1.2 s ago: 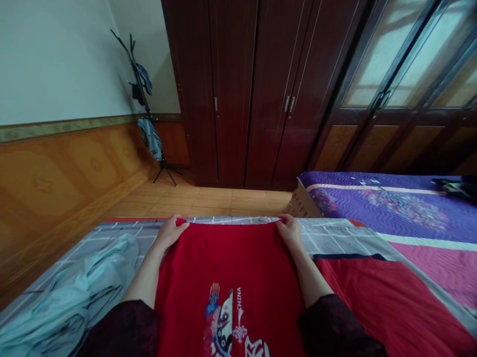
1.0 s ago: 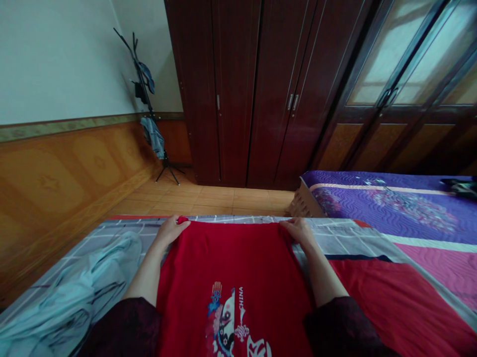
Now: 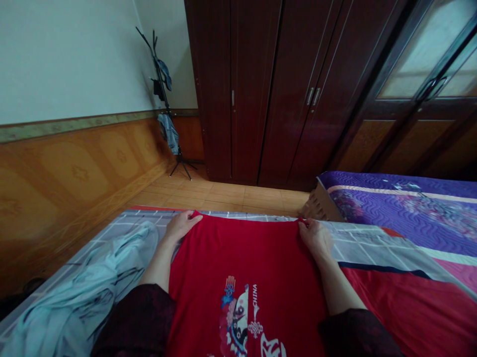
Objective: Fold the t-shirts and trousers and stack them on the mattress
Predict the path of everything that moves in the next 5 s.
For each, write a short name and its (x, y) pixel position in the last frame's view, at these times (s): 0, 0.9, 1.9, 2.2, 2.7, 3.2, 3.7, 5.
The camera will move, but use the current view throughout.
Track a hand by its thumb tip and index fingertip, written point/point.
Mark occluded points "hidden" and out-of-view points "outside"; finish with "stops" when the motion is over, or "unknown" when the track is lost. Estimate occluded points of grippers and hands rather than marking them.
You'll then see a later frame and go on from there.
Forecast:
red printed t-shirt: (246, 296) (245, 296) (241, 294) (242, 298) (242, 298) (242, 298) (239, 309) (238, 343)
left hand: (199, 217)/(195, 220) (192, 221)/(193, 225) (210, 214)/(210, 215) (241, 239)/(239, 223) (223, 225)/(217, 213) (166, 284)/(163, 284) (168, 284)/(173, 272) (190, 269)/(184, 247)
right hand: (300, 221)/(302, 226) (303, 217)/(302, 229) (292, 220)/(292, 217) (278, 231)/(280, 231) (281, 225)/(286, 227) stops

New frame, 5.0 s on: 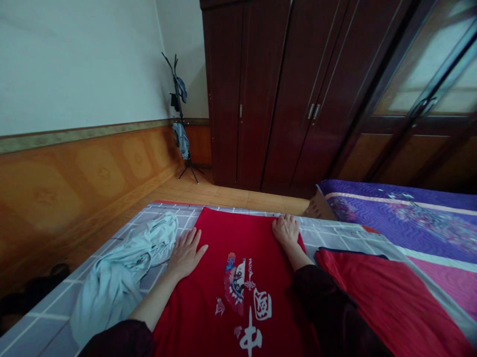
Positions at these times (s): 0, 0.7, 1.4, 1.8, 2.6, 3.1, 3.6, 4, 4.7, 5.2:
red printed t-shirt: (240, 286) (240, 286) (240, 286) (241, 301) (239, 295) stops
crumpled light blue garment: (128, 266) (128, 266) (128, 266) (121, 275) (109, 279) (97, 289) stops
left hand: (204, 247)/(199, 232) (204, 246)/(200, 232) (158, 318)/(169, 286) (108, 336)/(132, 310) (47, 343)/(64, 329) outside outside outside outside (114, 336)/(122, 323)
right hand: (277, 220)/(281, 221) (251, 256)/(257, 240) (223, 304)/(227, 273) (223, 304)/(226, 275) (225, 305)/(227, 275) (225, 304)/(227, 275) (225, 305)/(226, 277) (211, 331)/(212, 300) outside outside

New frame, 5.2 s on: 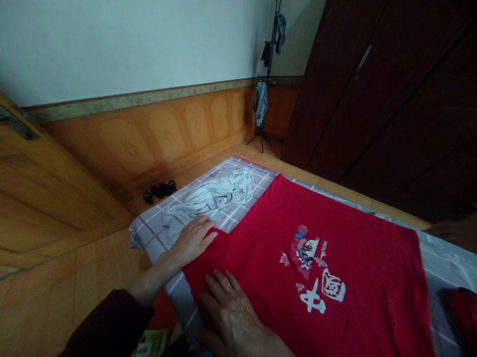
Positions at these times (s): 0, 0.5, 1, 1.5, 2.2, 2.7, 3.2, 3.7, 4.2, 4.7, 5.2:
red printed t-shirt: (307, 264) (308, 263) (307, 261) (307, 263) (310, 270) (309, 269) (308, 269) (308, 272) (302, 272) (296, 265) (300, 264)
left hand: (215, 232)/(218, 228) (216, 241)/(219, 237) (207, 240)/(204, 232) (207, 235)/(203, 240) (228, 296)/(222, 285) (204, 321)/(218, 305) (208, 324)/(227, 318) (242, 280)/(252, 249) outside/(337, 334) outside outside/(381, 342)
right hand: (200, 338)/(199, 300) (204, 338)/(200, 294) outside/(195, 310) (201, 356)/(197, 313) (276, 295)/(273, 285) (275, 279)/(273, 285) (276, 278)/(275, 283) outside/(241, 321) outside outside outside

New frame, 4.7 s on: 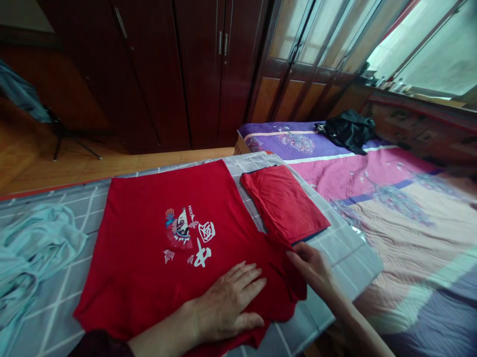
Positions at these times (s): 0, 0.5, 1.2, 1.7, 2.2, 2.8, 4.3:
red printed t-shirt: (179, 244) (177, 242) (177, 243) (177, 242) (177, 245) (177, 244) (172, 237)
left hand: (264, 334)/(269, 285) (231, 244)/(231, 232) (215, 249)/(230, 234) (218, 246)/(228, 230) (222, 251)/(233, 236) (226, 260)/(238, 241) (242, 278)/(246, 251)
right hand: (284, 252)/(289, 259) (240, 258)/(237, 253) (263, 312)/(257, 289) (261, 304)/(254, 299) (264, 323)/(258, 292) (277, 332)/(267, 334) (239, 215)/(238, 215)

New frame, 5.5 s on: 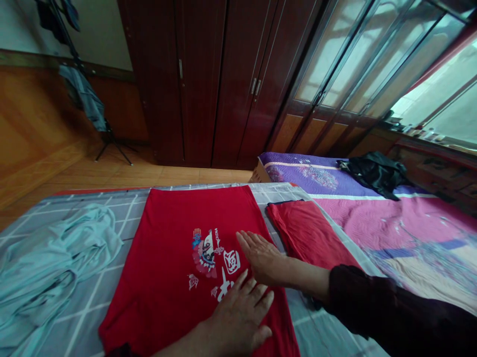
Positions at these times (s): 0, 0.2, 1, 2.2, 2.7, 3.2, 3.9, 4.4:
red printed t-shirt: (205, 268) (205, 268) (205, 268) (205, 268) (205, 268) (205, 268) (205, 268) (213, 282)
right hand: (245, 260)/(235, 234) (230, 235)/(238, 213) (236, 197)/(248, 189) (120, 230)/(134, 208) (130, 206)/(146, 188) (226, 268)/(221, 224) outside/(256, 347) outside

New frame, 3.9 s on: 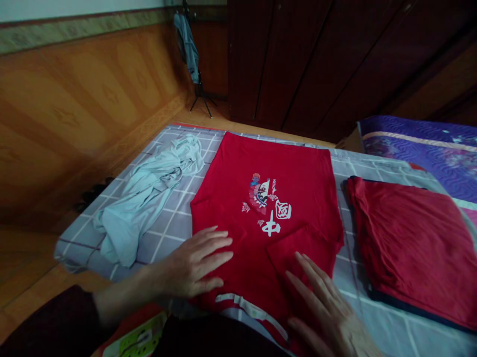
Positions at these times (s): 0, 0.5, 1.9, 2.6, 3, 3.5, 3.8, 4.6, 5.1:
red printed t-shirt: (262, 210) (265, 214) (265, 209) (267, 178) (266, 175) (270, 173) (266, 189) (265, 202) (265, 202)
left hand: (220, 278)/(231, 254) (200, 297)/(205, 303) (203, 247)/(212, 252) (252, 139)/(246, 144) (240, 145)/(236, 141) (207, 183)/(223, 182) (196, 200)/(211, 202) (245, 174)/(244, 161) (243, 171)/(246, 163)
right hand: (296, 315)/(290, 274) outside/(298, 346) (341, 304)/(318, 288) (312, 149)/(312, 152) (311, 152)/(314, 150) (324, 209)/(313, 208) (348, 230)/(333, 233) (278, 189)/(288, 175) (279, 189)/(287, 174)

